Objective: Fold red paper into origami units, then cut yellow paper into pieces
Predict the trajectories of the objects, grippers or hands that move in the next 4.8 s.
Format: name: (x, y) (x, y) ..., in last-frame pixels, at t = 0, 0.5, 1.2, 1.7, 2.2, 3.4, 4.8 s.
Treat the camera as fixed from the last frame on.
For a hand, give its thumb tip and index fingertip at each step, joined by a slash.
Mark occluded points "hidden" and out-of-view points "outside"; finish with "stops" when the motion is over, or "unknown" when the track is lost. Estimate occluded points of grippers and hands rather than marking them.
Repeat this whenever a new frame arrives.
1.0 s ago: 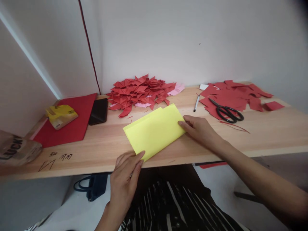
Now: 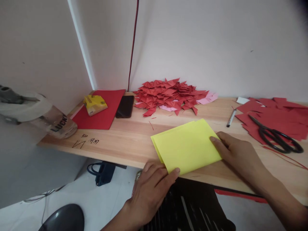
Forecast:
left hand: (169, 182)/(180, 172) (164, 178)/(173, 167) (166, 181)/(175, 172) (168, 182)/(177, 175) (169, 181)/(175, 177) (167, 186)/(177, 181) (181, 184)/(186, 174)
right hand: (212, 140)/(218, 147) (207, 137)/(212, 142) (206, 138)/(213, 144) (207, 139)/(212, 144) (207, 139)/(210, 143) (212, 134)/(209, 129) (220, 179)/(219, 153)

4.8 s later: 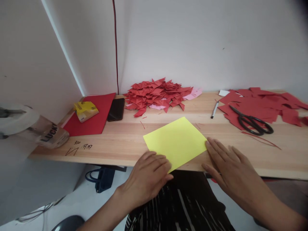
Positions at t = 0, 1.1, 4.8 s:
yellow paper sheet: (176, 142) (175, 140) (179, 113)
left hand: (171, 174)/(174, 165) (175, 177)/(182, 168) (155, 105)/(146, 93)
right hand: (206, 165)/(205, 143) (191, 168)/(182, 154) (202, 107)/(203, 116)

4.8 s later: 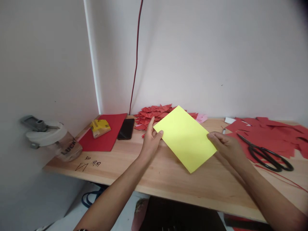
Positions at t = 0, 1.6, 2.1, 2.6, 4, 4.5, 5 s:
yellow paper sheet: (185, 138) (187, 140) (188, 137) (189, 139) (170, 129) stops
black scissors: (262, 154) (262, 154) (262, 154) (262, 154) hidden hidden (234, 191)
left hand: (163, 129)/(156, 117) (164, 134)/(165, 126) (163, 132)/(165, 124) (164, 133)/(166, 128) (158, 126)/(162, 123) stops

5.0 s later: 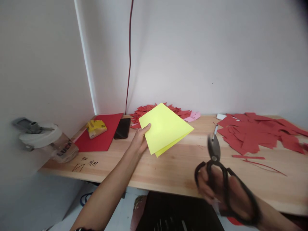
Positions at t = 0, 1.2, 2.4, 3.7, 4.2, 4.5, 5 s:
black scissors: (220, 180) (203, 186) (207, 174) (207, 166) (211, 169) (213, 173) (209, 172)
left hand: (152, 124)/(156, 122) (153, 124)/(155, 121) (154, 125)/(155, 121) (157, 129)/(149, 113) (158, 130)/(153, 114) (159, 131)/(154, 115) (160, 133)/(157, 115)
right hand: (225, 170)/(203, 185) (214, 174)/(185, 195) (220, 163)/(190, 182) (213, 154)/(188, 172) (213, 157)/(195, 180) (213, 161)/(198, 184) (219, 159)/(193, 183)

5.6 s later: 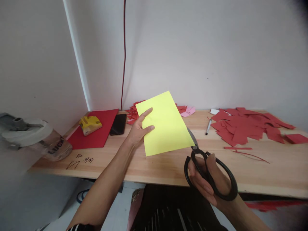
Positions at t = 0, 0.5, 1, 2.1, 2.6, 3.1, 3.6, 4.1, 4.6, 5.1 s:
yellow paper sheet: (163, 124) (165, 126) (167, 128) (168, 130) (167, 128) (168, 128) (169, 130) (171, 132) (172, 133) (172, 135)
left hand: (156, 127)/(151, 109) (156, 128)/(153, 110) (157, 129)/(155, 111) (159, 132)/(158, 114) (157, 131)/(156, 113) (158, 131)/(156, 113) (158, 132)/(157, 113) (159, 134)/(159, 114) (160, 134)/(159, 114) (160, 136)/(162, 117)
right hand: (209, 152)/(191, 175) (214, 154)/(187, 175) (210, 150)/(187, 170) (212, 152)/(186, 169) (211, 148)/(186, 166) (210, 151)/(186, 168) (210, 153)/(185, 170) (214, 149)/(187, 170) (209, 150)/(199, 178) (215, 151)/(194, 177)

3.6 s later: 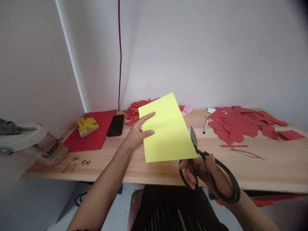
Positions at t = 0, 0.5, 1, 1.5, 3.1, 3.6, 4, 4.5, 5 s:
yellow paper sheet: (166, 130) (168, 132) (169, 132) (170, 135) (169, 139) (169, 139) (169, 141) stops
black scissors: (205, 165) (204, 159) (205, 158) (205, 158) hidden (203, 154) (202, 150) stops
left hand: (155, 133)/(154, 113) (156, 134)/(156, 114) (157, 134)/(156, 115) (158, 137)/(159, 118) (159, 139)/(161, 122) (159, 139)/(161, 122) (160, 141)/(163, 124) stops
right hand: (207, 152)/(183, 170) (210, 148)/(184, 170) (206, 149)/(197, 178) (212, 149)/(192, 176) unknown

